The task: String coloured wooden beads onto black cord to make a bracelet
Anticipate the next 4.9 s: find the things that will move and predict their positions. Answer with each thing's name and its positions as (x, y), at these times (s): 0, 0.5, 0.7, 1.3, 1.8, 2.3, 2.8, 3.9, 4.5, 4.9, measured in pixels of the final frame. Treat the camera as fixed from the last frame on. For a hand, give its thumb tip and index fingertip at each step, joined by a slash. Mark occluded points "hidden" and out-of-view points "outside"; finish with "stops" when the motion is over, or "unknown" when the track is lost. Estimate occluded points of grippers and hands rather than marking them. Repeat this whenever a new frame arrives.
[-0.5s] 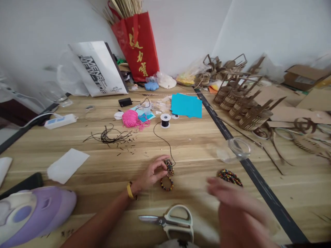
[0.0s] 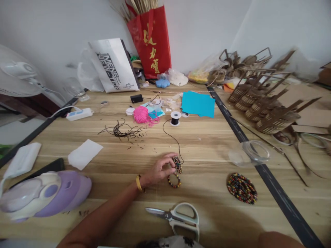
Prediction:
multicoloured beaded bracelet: (174, 180) (174, 180) (173, 180) (174, 184) (175, 191) stops
left hand: (176, 171)/(174, 171) (176, 171)/(174, 172) (177, 173)/(175, 173) (184, 176)/(179, 177) (185, 181)/(181, 180) (182, 181)/(181, 181) (187, 180)/(182, 180) (189, 183)/(183, 183) (186, 185)/(183, 187) (188, 185)/(182, 187)

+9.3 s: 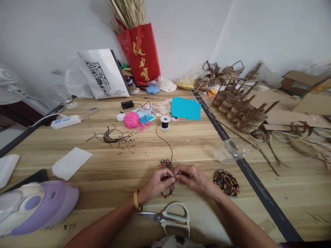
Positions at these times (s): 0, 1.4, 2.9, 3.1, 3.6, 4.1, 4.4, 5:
multicoloured beaded bracelet: (167, 189) (170, 182) (168, 182) (167, 184) stops

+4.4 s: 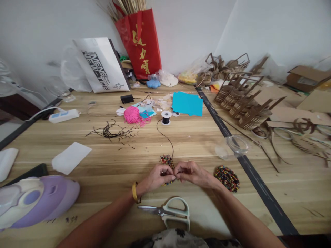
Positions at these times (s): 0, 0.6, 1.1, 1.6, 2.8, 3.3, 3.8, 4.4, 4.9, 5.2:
multicoloured beaded bracelet: (167, 182) (167, 181) (166, 182) (166, 182) (166, 181) (171, 176) (169, 180) (168, 184) stops

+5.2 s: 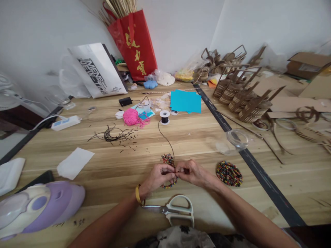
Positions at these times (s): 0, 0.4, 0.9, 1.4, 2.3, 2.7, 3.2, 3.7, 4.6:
left hand: (179, 176)/(176, 176) (179, 178)/(175, 179) (180, 177)/(176, 178) (180, 178)/(174, 179) (177, 173)/(173, 176) (176, 172)/(173, 175) (174, 172)/(172, 176) stops
right hand: (176, 174)/(178, 178) (175, 174)/(178, 177) (174, 172)/(178, 174) (173, 172)/(177, 176) (176, 172)/(176, 171) (176, 175)/(175, 175) (175, 175)/(175, 175) (173, 174)/(174, 173) (171, 172)/(170, 171)

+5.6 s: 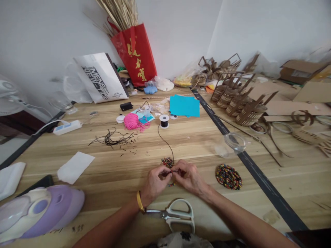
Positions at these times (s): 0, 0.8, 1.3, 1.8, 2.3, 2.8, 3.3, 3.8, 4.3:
multicoloured beaded bracelet: (171, 181) (174, 181) (176, 184) (178, 184) (176, 182) (173, 189) (173, 191) (172, 193) (168, 194)
left hand: (171, 175)/(172, 176) (173, 176)/(174, 175) (172, 183)/(177, 182) (174, 183)/(176, 185) (174, 180)/(174, 182) (173, 176)/(172, 179) (170, 187)/(169, 188) (172, 188)/(167, 188) (166, 183)/(164, 185)
right hand: (174, 173)/(171, 174) (174, 176)/(175, 177) (175, 178)/(173, 178) (175, 178)/(173, 179) (176, 181)/(175, 179) (171, 185)/(174, 184) (175, 187)/(173, 188) (173, 184)/(173, 184) (170, 193)/(168, 197)

